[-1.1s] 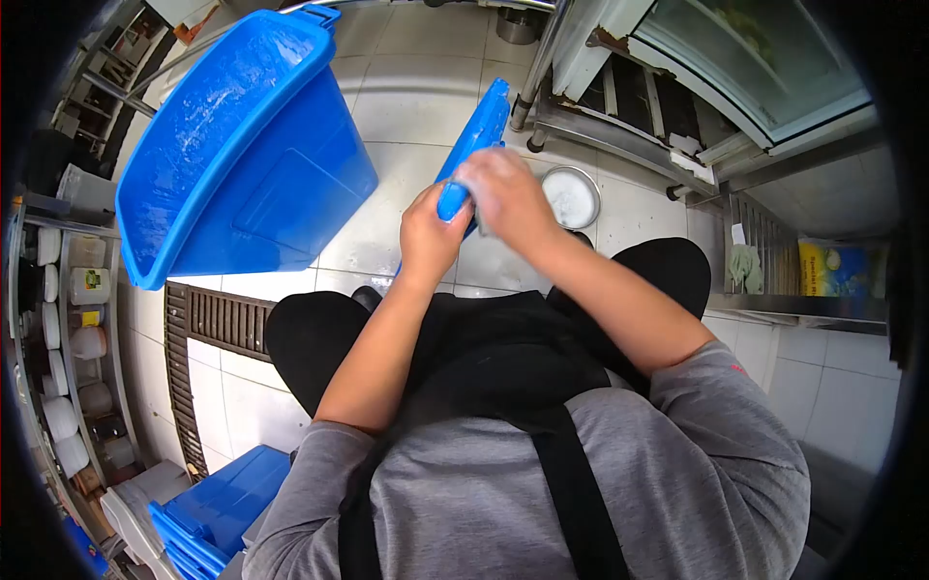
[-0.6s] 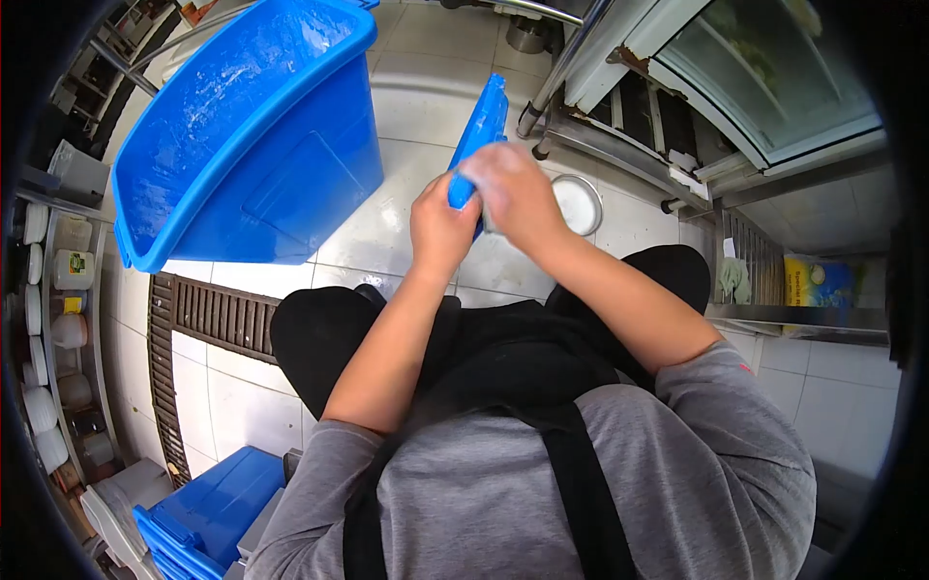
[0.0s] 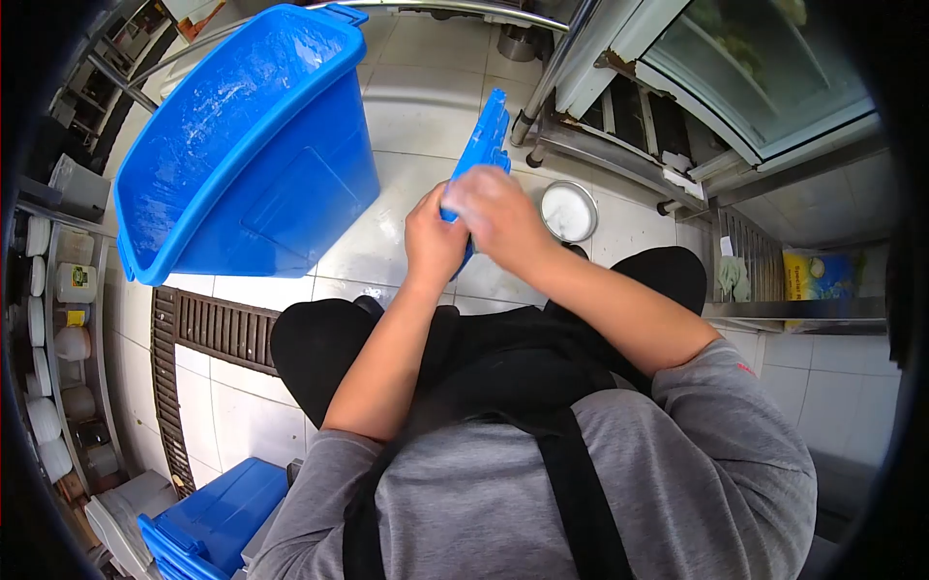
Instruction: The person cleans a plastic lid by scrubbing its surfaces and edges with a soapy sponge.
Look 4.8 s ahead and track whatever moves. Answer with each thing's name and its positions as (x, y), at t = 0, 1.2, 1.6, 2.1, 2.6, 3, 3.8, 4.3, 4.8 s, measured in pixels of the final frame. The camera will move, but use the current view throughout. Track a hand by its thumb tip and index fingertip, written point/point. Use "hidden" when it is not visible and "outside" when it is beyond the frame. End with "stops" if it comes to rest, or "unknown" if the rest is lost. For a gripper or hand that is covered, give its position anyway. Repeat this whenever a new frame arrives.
blue plastic bin lid: (480, 162) (440, 190) (436, 191) (445, 199) (440, 202) (448, 195) (470, 217) (482, 203) (517, 194)
white soapy sponge: (464, 200) (429, 166) (425, 170) (504, 138) (517, 142) (498, 155) (542, 169) (534, 173) (510, 144)
left hand: (470, 202)/(461, 182) (386, 158)/(380, 160) (386, 161)/(381, 161) (399, 171)/(393, 166) (392, 177)/(384, 174) (441, 151)/(396, 145) (467, 188)/(417, 173) (475, 187)/(449, 147) (494, 150)/(460, 131)
right hand: (459, 201)/(452, 194) (419, 181)/(410, 176) (425, 174)/(416, 168) (495, 125)/(490, 127) (507, 111)/(507, 111) (494, 138)/(497, 127) (540, 142)/(542, 137) (524, 140)/(516, 131) (511, 142)/(506, 134)

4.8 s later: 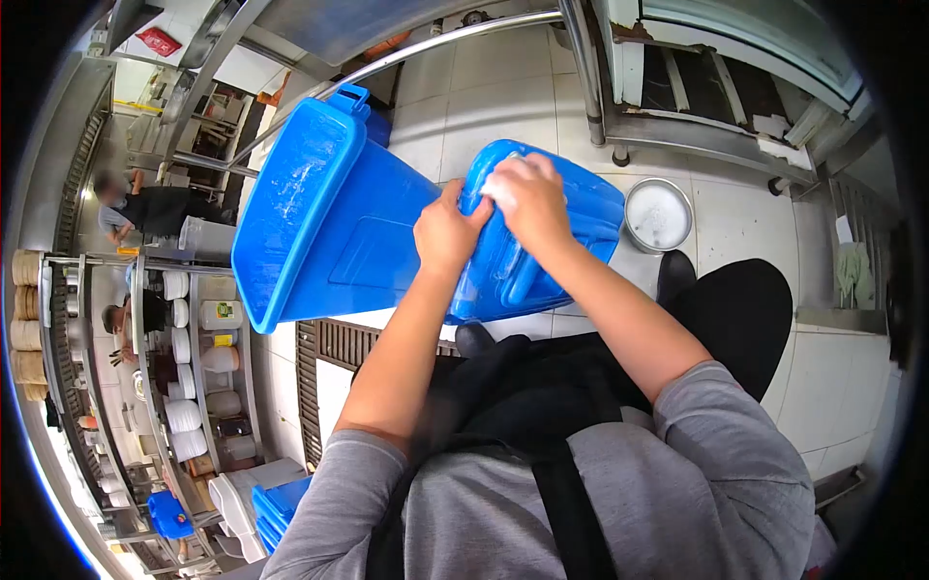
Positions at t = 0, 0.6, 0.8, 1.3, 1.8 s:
white soapy sponge: (501, 188) (557, 192) (514, 185) (547, 162) (556, 196)
left hand: (493, 195)/(463, 183) (491, 204)/(461, 195) (508, 210)/(473, 194) (521, 214)/(478, 193) (490, 195)/(458, 197)
right hand: (500, 186)/(494, 179) (545, 172)/(553, 164) (507, 192)/(504, 181) (541, 155)/(546, 148) (546, 182)/(549, 174)

